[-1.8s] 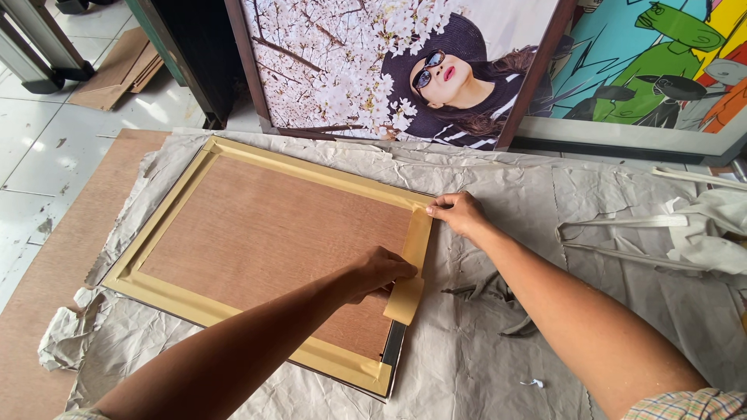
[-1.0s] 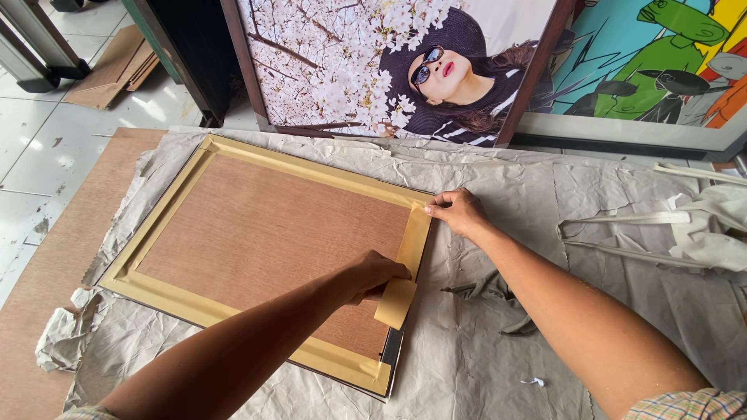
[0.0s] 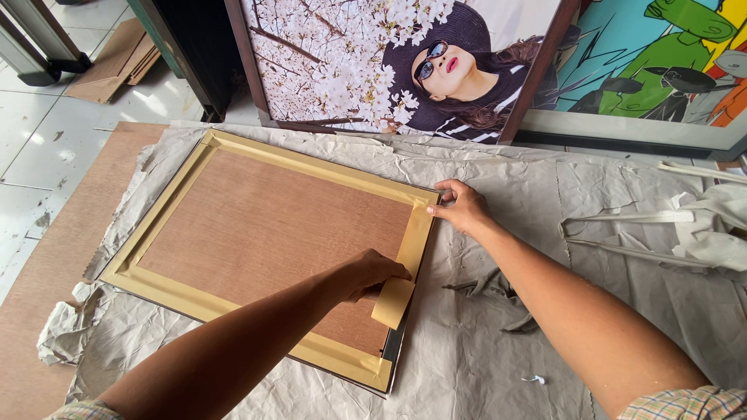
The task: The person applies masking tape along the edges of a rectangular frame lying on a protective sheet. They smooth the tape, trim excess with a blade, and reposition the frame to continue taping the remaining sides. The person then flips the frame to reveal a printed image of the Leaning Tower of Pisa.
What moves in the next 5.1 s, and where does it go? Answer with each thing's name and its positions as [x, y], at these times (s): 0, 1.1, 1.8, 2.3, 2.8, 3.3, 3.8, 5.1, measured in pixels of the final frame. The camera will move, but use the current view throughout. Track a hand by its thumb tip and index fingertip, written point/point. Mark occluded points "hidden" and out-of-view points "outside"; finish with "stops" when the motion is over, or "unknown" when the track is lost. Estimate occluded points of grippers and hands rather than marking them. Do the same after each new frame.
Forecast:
tan masking tape roll with red core: [391, 302] [388, 303] [386, 307] [383, 292] [385, 281] [386, 284] [387, 299] [384, 310]
left hand: [409, 273]/[406, 280] [409, 277]/[404, 284] [406, 279]/[401, 285] [407, 265]/[399, 273] [410, 253]/[404, 261] [411, 256]/[404, 264] [409, 271]/[401, 277] [408, 281]/[408, 277]
right hand: [427, 212]/[436, 188] [425, 212]/[436, 188] [425, 211]/[437, 186] [432, 201]/[444, 200] [426, 213]/[425, 223] [429, 209]/[428, 214] [423, 208]/[429, 214] [426, 210]/[427, 206]

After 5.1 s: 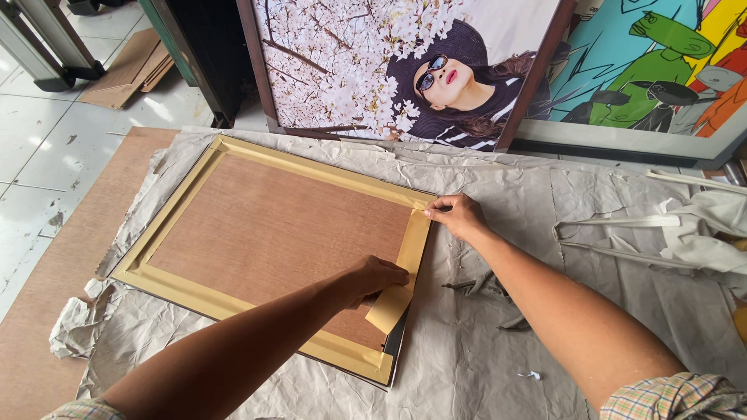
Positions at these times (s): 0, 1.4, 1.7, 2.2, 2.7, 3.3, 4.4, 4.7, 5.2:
tan masking tape roll with red core: [388, 309] [388, 309] [386, 310] [381, 303] [413, 226] [400, 256] [386, 310] stops
dark gray rag: [488, 294] [488, 294] [488, 294] [495, 293] [524, 284] [491, 294] stops
left hand: [410, 282]/[410, 278] [406, 284]/[410, 278] [405, 285]/[409, 278] [400, 284]/[399, 267] [413, 195]/[422, 183] [414, 237]/[419, 237] [409, 282]/[411, 278] stops
right hand: [427, 215]/[428, 211] [429, 216]/[429, 211] [423, 214]/[446, 192] [474, 301]/[483, 287] [414, 284]/[409, 267] [447, 188]/[430, 205] [429, 205]/[431, 189] [427, 214]/[427, 190] [430, 213]/[433, 194]

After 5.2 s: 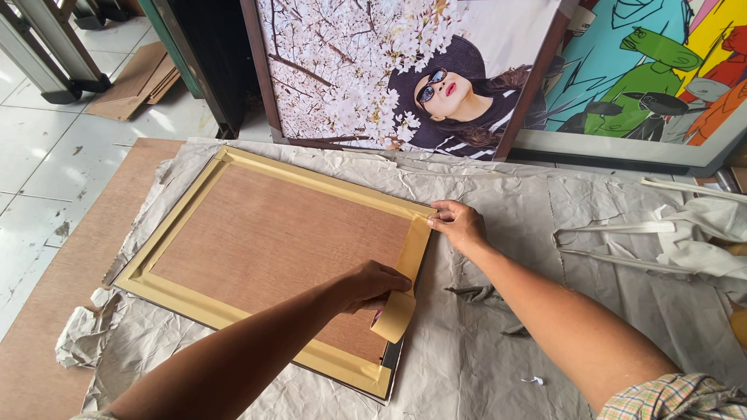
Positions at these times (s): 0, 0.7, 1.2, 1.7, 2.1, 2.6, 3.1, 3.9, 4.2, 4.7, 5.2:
dark gray rag: [488, 301] [488, 301] [488, 301] [488, 301] [488, 301] [488, 301] [488, 301] [488, 301] [489, 302] [444, 301] [440, 294]
left hand: [410, 286]/[413, 282] [413, 291]/[416, 287] [411, 290]/[413, 286] [410, 292]/[413, 288] [412, 292]/[414, 288] [412, 292]/[415, 288] [413, 294]/[415, 289] [408, 291]/[406, 295] [412, 295]/[409, 298] [417, 295]/[414, 288] [422, 292]/[410, 275]
right hand: [430, 223]/[432, 204] [431, 225]/[432, 206] [431, 221]/[438, 205] [430, 225]/[436, 205] [430, 225]/[434, 206] [429, 227]/[433, 208] [428, 226]/[436, 207] [437, 230]/[435, 221] [487, 318]/[473, 306] [435, 281]/[407, 275] [437, 280]/[402, 264]

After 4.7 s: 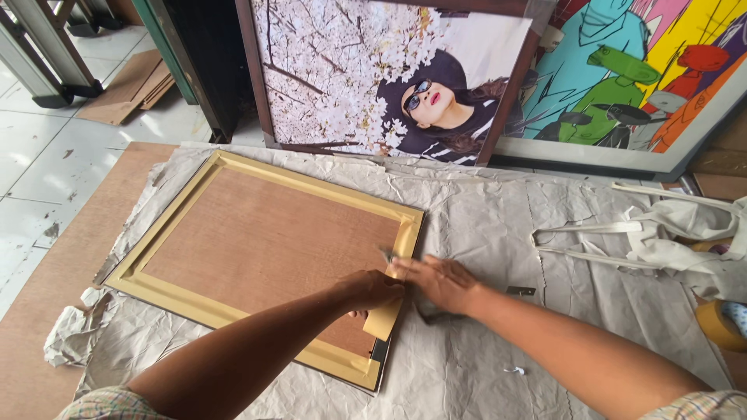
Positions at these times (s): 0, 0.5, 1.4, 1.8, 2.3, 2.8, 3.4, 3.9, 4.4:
tan masking tape roll with red core: [382, 317] [379, 323] [378, 369] [376, 373] [368, 380] [372, 374] [354, 403] [356, 412] [353, 419]
dark gray rag: [428, 299] [424, 291] [428, 303] [420, 328] [422, 340] [423, 338] [413, 375] [411, 372] [406, 374]
left hand: [402, 292]/[400, 286] [407, 288]/[397, 274] [386, 341]/[373, 320] [378, 339]/[364, 325] [377, 344]/[380, 345] [383, 340]/[376, 350] [376, 379]/[369, 369] [377, 384]/[369, 381] [379, 400]/[364, 377]
right hand: [420, 278]/[393, 273] [422, 277]/[389, 262] [423, 287]/[388, 264] [421, 311]/[383, 286] [420, 323]/[383, 299] [413, 324]/[384, 289] [415, 359]/[370, 333] [415, 351]/[369, 326] [403, 344]/[366, 320]

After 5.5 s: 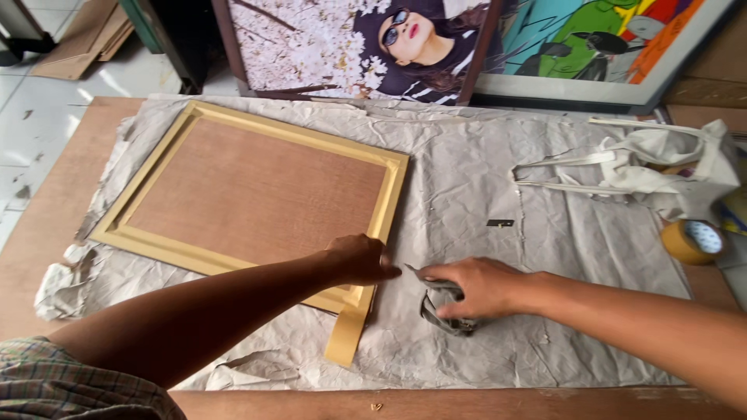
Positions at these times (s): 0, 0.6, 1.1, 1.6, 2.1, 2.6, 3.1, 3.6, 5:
picture frame with plywood backing: [259, 196] [259, 191] [265, 176] [260, 182] stops
dark gray rag: [446, 306] [476, 291] stops
small dark metal blade: [500, 223] [490, 226] [499, 229] [438, 223] [381, 249] stops
left hand: [400, 274]/[384, 265] [408, 262]/[399, 220] [447, 241]/[449, 207] [352, 254]/[358, 224] [373, 269]/[375, 226] stops
right hand: [445, 303]/[426, 278] [487, 231]/[489, 224] [504, 242]/[498, 220] [441, 229]/[445, 222] [392, 251]/[391, 247] [391, 249]/[388, 250] stops

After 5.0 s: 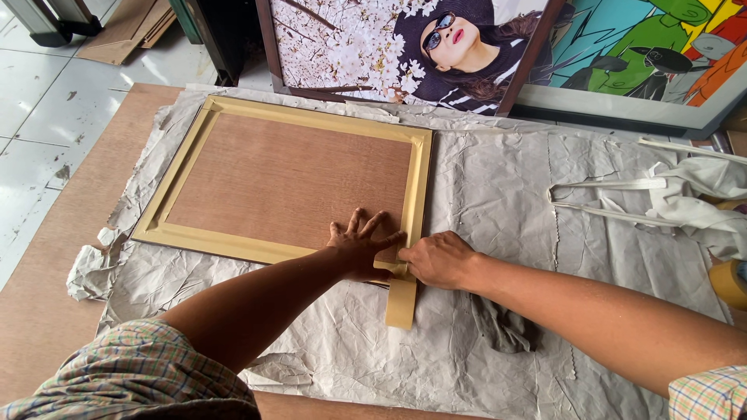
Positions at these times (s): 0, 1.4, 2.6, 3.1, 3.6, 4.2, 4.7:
tan masking tape roll with red core: [400, 304] [400, 304] [420, 230] [438, 224] [521, 255] [539, 337] [539, 337]
dark gray rag: [503, 324] [503, 324] [503, 324] [503, 324] [503, 324] [425, 220] [424, 130]
small dark metal blade: [399, 260] [406, 263] hidden hidden hidden hidden [473, 263]
left hand: [393, 281]/[401, 235] [392, 281]/[402, 233] [410, 223]/[419, 245] [423, 230]/[420, 222] [420, 268]/[433, 227] [400, 256]/[391, 193] [411, 259]/[388, 192]
right hand: [412, 261]/[408, 261] [419, 260]/[422, 267] [450, 260]/[440, 247] [472, 193]/[451, 226] [495, 330]/[491, 289] [419, 248]/[410, 233] [435, 162]/[409, 144]

